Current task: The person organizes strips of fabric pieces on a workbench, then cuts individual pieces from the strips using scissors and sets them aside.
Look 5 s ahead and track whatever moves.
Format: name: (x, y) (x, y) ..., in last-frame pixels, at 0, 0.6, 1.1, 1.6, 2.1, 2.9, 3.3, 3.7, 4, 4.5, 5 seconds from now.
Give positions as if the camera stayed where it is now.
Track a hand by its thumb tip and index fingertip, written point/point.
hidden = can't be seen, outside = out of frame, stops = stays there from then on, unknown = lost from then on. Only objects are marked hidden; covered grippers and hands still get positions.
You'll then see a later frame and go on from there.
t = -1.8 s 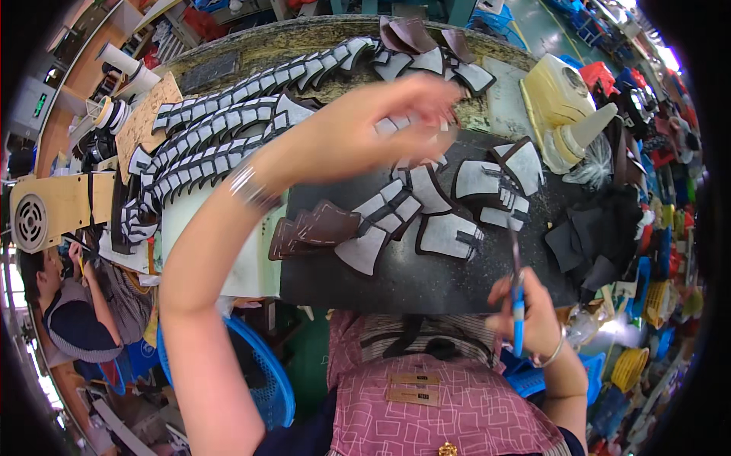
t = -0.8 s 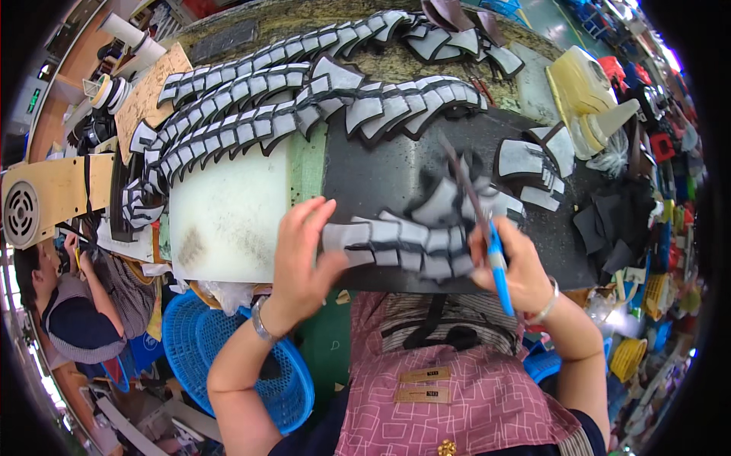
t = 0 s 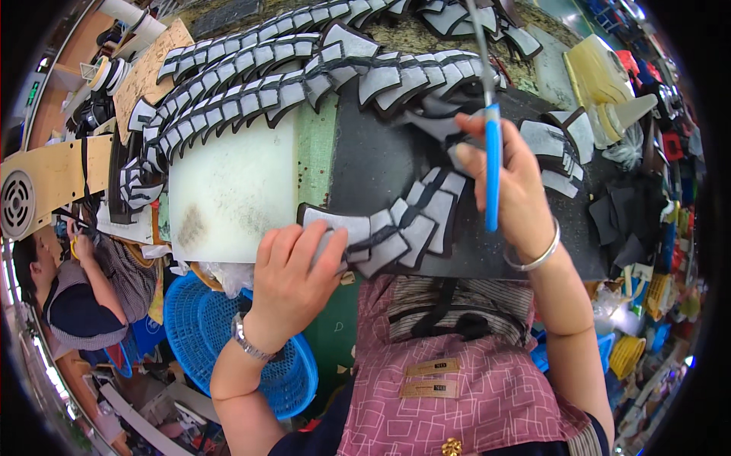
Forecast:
blue-handled scissors: (491, 112) (437, 300) (462, 295) (467, 289) (454, 277) (483, 278) (407, 135) (471, 268) (449, 288) (488, 254) (457, 258)
short strip of gray and brown fabric pieces: (428, 205) (419, 209) (426, 203) (427, 193) (428, 193) (418, 197) (396, 216) (395, 204) (400, 204) (410, 193) (399, 179)
left hand: (333, 269)/(346, 237) (357, 280)/(336, 243) (365, 274)/(360, 231) (377, 275)/(376, 229) (377, 268)/(381, 217) (396, 277)/(379, 229) (369, 274)/(352, 219) (351, 281)/(333, 228) (356, 283)/(332, 229) (389, 258)/(367, 206) (370, 254)/(352, 190)
right hand: (456, 152)/(466, 139) (447, 314)/(443, 335) (473, 321)/(464, 327) (480, 312)/(470, 324) (474, 277)/(453, 320) (470, 314)/(485, 292) (424, 170)/(428, 141) (465, 306)/(462, 277) (458, 303)/(452, 322) (497, 267)/(481, 297) (476, 249)/(453, 306)

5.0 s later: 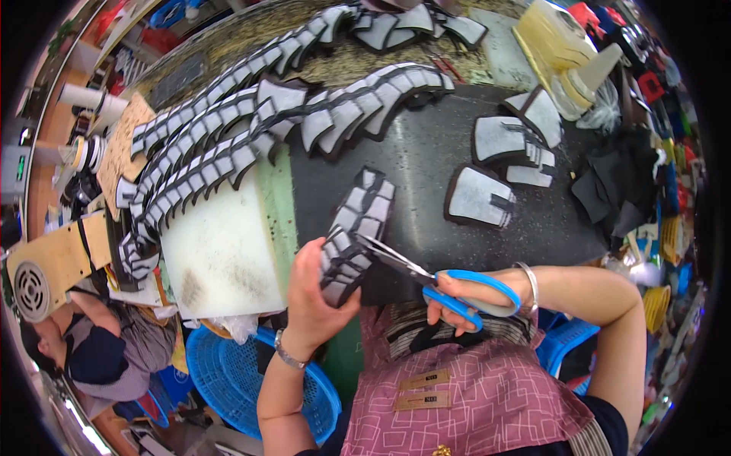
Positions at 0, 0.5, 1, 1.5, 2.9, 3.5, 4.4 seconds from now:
blue-handled scissors: (429, 280) (424, 282) (567, 240) (481, 283) (443, 284) (457, 284) (499, 272)
short strip of gray and brown fabric pieces: (363, 211) (369, 214) (369, 232) (369, 232) (374, 257) (385, 238) (386, 310)
stack of gray fabric pieces: hidden (334, 278) (472, 133) (462, 124) stops
left hand: (349, 289)/(315, 237) (346, 290)/(311, 247) (466, 140)/(477, 99) (391, 246)/(361, 183) (367, 290)/(362, 245) (379, 271)/(383, 233) (379, 329)/(374, 312)
right hand: (442, 272)/(438, 324) (434, 285)/(438, 329) (585, 271)/(527, 276) (497, 301)/(475, 314) (464, 281)/(444, 332) (462, 298)/(458, 325) (492, 300)/(496, 283)

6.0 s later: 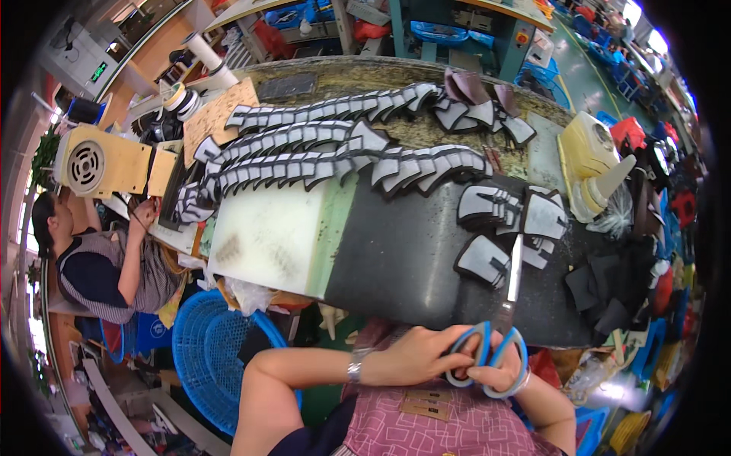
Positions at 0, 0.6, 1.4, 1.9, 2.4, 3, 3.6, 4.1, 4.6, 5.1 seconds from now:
blue-handled scissors: (503, 319) (468, 270) (429, 136) (539, 91) (388, 224) (317, 321) (287, 327) (318, 324) (315, 314) (339, 311)
long strip of gray and brown fabric pieces: (337, 166) (337, 166) (349, 171) (451, 197) (378, 209) (347, 215) (337, 221) (347, 220) stops
stack of gray fabric pieces: hidden hidden hidden hidden hidden hidden hidden (259, 307) (268, 299) (274, 286)
left hand: (464, 365)/(474, 334) (319, 308)/(327, 282) (256, 214)/(257, 185) (365, 220)/(366, 173) (262, 263)/(258, 225) (273, 311)/(252, 279) (254, 304)/(241, 282) (289, 308)/(240, 282) (283, 310)/(250, 274) (284, 297)/(259, 257)
right hand: (472, 374)/(474, 360) (489, 264)/(490, 250) (456, 153)/(451, 128) (533, 94)/(527, 74) (393, 262)/(388, 239) (314, 320)/(331, 352) (287, 326)/(293, 358) (317, 329)/(327, 353) (309, 312)/(328, 344) (339, 312)/(347, 340)

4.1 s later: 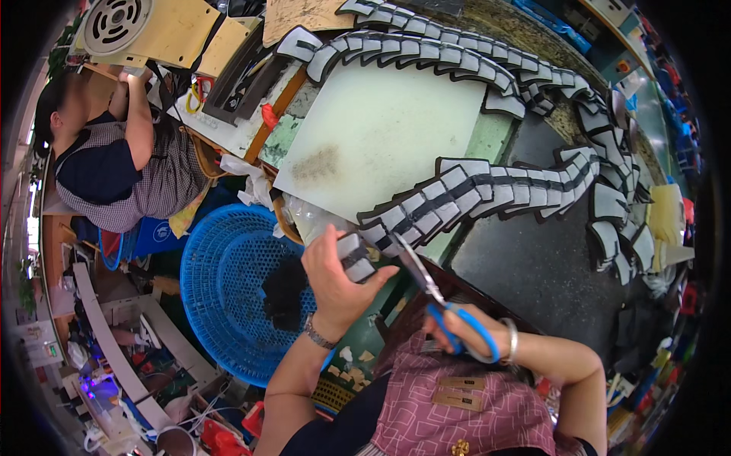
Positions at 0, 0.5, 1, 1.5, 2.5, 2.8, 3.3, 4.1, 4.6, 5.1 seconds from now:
blue-handled scissors: (436, 299) (442, 287) (468, 288) (458, 270) (464, 262) (504, 264) (476, 261) (521, 266) (611, 268) (636, 285)
long strip of gray and brown fabric pieces: (514, 188) (521, 190) (526, 190) (545, 187) (561, 187) (559, 184) (563, 183) (575, 179) (608, 167) (608, 167)
stack of gray fabric pieces: (354, 256) (367, 248) (388, 234) (394, 237) (399, 240) (410, 234) (411, 227) (426, 225) (547, 223) (625, 229)
left hand: (390, 265)/(338, 219) (378, 264)/(355, 210) (389, 249)/(386, 192) (400, 255)/(379, 201) (397, 258)/(395, 206) (418, 244)/(396, 185) (417, 239)/(409, 188) (433, 248)/(424, 170) (524, 239)/(573, 192) (648, 212)/(657, 162)
right hand: (447, 310)/(430, 332) (448, 288)/(438, 323) (479, 294)/(458, 321) (472, 279)/(452, 314) (478, 260)/(459, 304) (518, 267)/(497, 306) (495, 260)/(470, 305) (534, 266)/(509, 305) (618, 282)/(580, 289) (648, 305)/(614, 290)

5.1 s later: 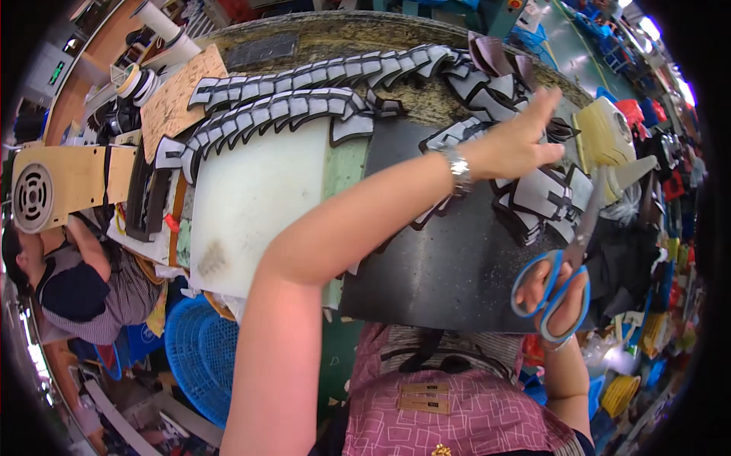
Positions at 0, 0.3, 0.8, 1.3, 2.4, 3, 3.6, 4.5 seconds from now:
blue-handled scissors: (571, 253) (455, 298) (398, 280) (424, 272) (463, 271) (474, 254) (450, 257) (443, 255)
long strip of gray and brown fabric pieces: (451, 139) (451, 139) (448, 160) (454, 160) (460, 149) (466, 146) (463, 146) (465, 153)
stack of gray and brown fabric pieces: hidden hidden hidden (360, 259) (397, 255) (391, 235) (375, 243) (379, 244)
left hand: (559, 161)/(554, 95) (360, 236)/(329, 163) (345, 286)/(317, 241) (363, 277)/(345, 228) (394, 274)/(385, 217) (393, 254)/(375, 196) (377, 261)/(358, 207) (370, 261)/(368, 204)
right hand: (596, 270)/(543, 269) (472, 302)/(441, 328) (406, 286)/(412, 322) (431, 276)/(434, 314) (473, 269)/(461, 311) (483, 258)/(479, 293) (459, 264)/(456, 303) (458, 255)/(442, 301)

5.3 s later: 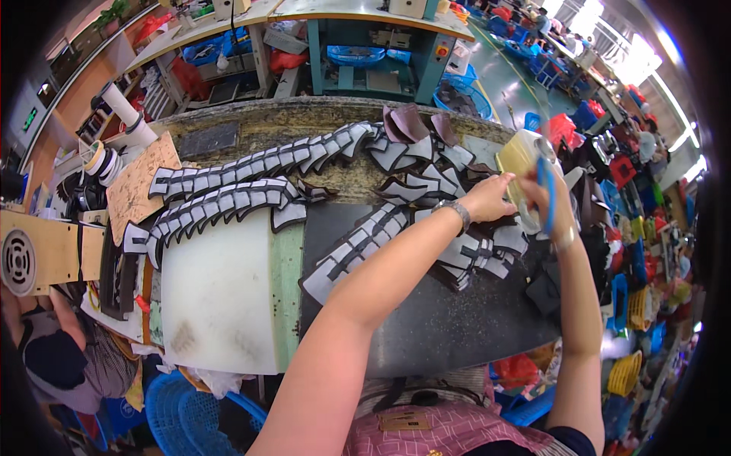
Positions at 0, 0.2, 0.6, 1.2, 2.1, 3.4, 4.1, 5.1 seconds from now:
blue-handled scissors: (545, 173) (487, 160) (499, 133) (378, 104) (320, 375) (322, 347) (343, 327) (324, 313)
long strip of gray and brown fabric pieces: (388, 219) (370, 227) (398, 197) (350, 242) (346, 244) (348, 235) (348, 228) (353, 217)
stack of gray fabric pieces: hidden hidden hidden hidden hidden (272, 336) (273, 327) (276, 315)
left hand: (514, 208)/(512, 177) (461, 203)/(451, 178) (326, 274)/(326, 232) (272, 376)/(238, 342) (265, 381)/(239, 365) (279, 345)/(250, 317) (283, 335)/(256, 300) (281, 330)/(257, 291)
right hand: (521, 185)/(528, 182) (490, 176)/(493, 161) (497, 143)/(505, 131) (380, 130)/(386, 109) (325, 387)/(342, 400) (326, 343)/(343, 379) (344, 326)/(364, 359) (326, 314)/(348, 349)

